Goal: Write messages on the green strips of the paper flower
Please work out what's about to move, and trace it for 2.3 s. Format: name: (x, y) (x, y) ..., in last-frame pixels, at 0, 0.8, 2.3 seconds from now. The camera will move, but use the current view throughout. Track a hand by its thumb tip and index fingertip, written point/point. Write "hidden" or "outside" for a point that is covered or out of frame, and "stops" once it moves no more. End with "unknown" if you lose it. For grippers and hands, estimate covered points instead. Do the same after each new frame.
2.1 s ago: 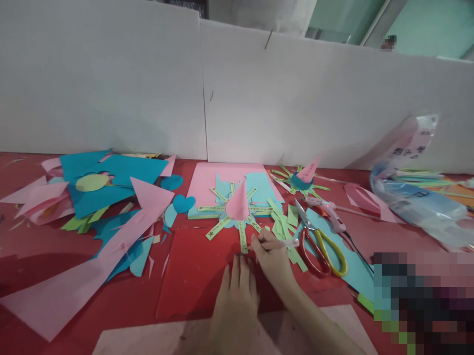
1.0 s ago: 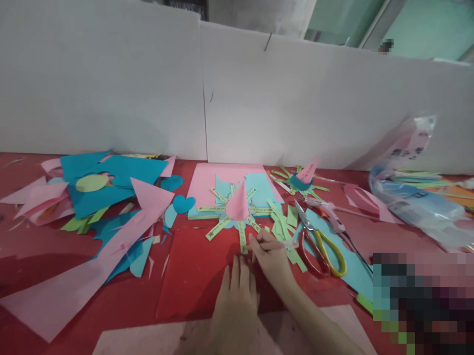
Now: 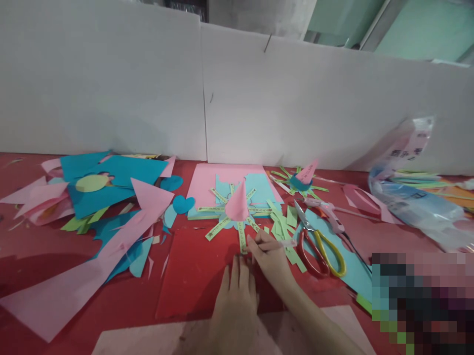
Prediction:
pink pen: (272, 246) (273, 245) (318, 234)
right hand: (250, 237)/(258, 250) (251, 238)/(260, 252) (294, 221)/(295, 236)

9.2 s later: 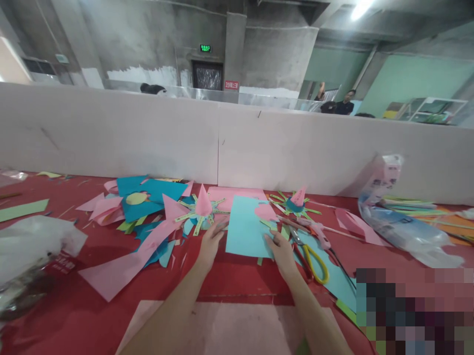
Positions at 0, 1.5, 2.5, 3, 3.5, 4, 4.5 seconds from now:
left hand: (225, 230)/(226, 221) (234, 236)/(235, 232) (230, 231)/(232, 227) (232, 232)/(224, 218) (247, 236)/(242, 228) (233, 231)/(234, 228) (241, 233)/(242, 229)

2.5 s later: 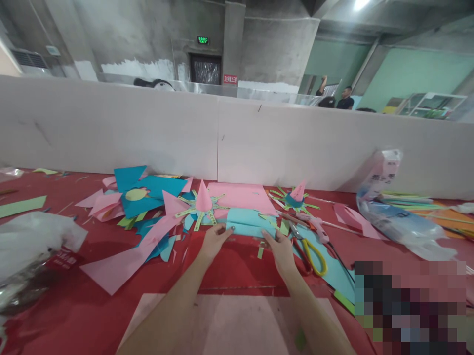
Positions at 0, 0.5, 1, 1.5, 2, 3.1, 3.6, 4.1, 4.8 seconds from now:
light blue paper sheet with cutouts: (247, 223) (248, 219) (244, 223) (239, 224) (239, 223) (237, 227) stops
left hand: (231, 226)/(232, 223) (233, 227)/(225, 214) (248, 230)/(242, 223) (234, 226)/(234, 223) (241, 228)/(243, 224) (247, 231)/(248, 227) (246, 231)/(248, 227) (249, 233)/(250, 230) (250, 234)/(251, 230)

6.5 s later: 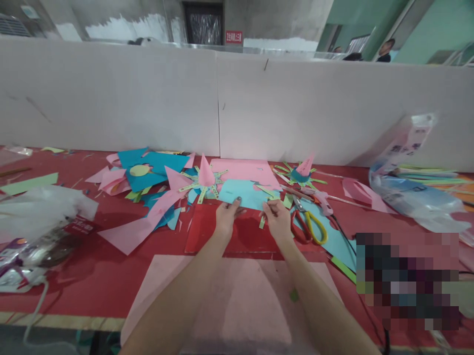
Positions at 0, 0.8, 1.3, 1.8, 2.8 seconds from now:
light blue paper sheet with cutouts: (243, 194) (255, 185) (237, 198) (238, 199) (232, 199)
left hand: (236, 198)/(238, 196) (243, 199)/(245, 197) stops
right hand: (264, 204)/(267, 208) (279, 200)/(281, 204) (261, 206)/(261, 208) (264, 204)/(261, 210) (258, 208)/(258, 209)

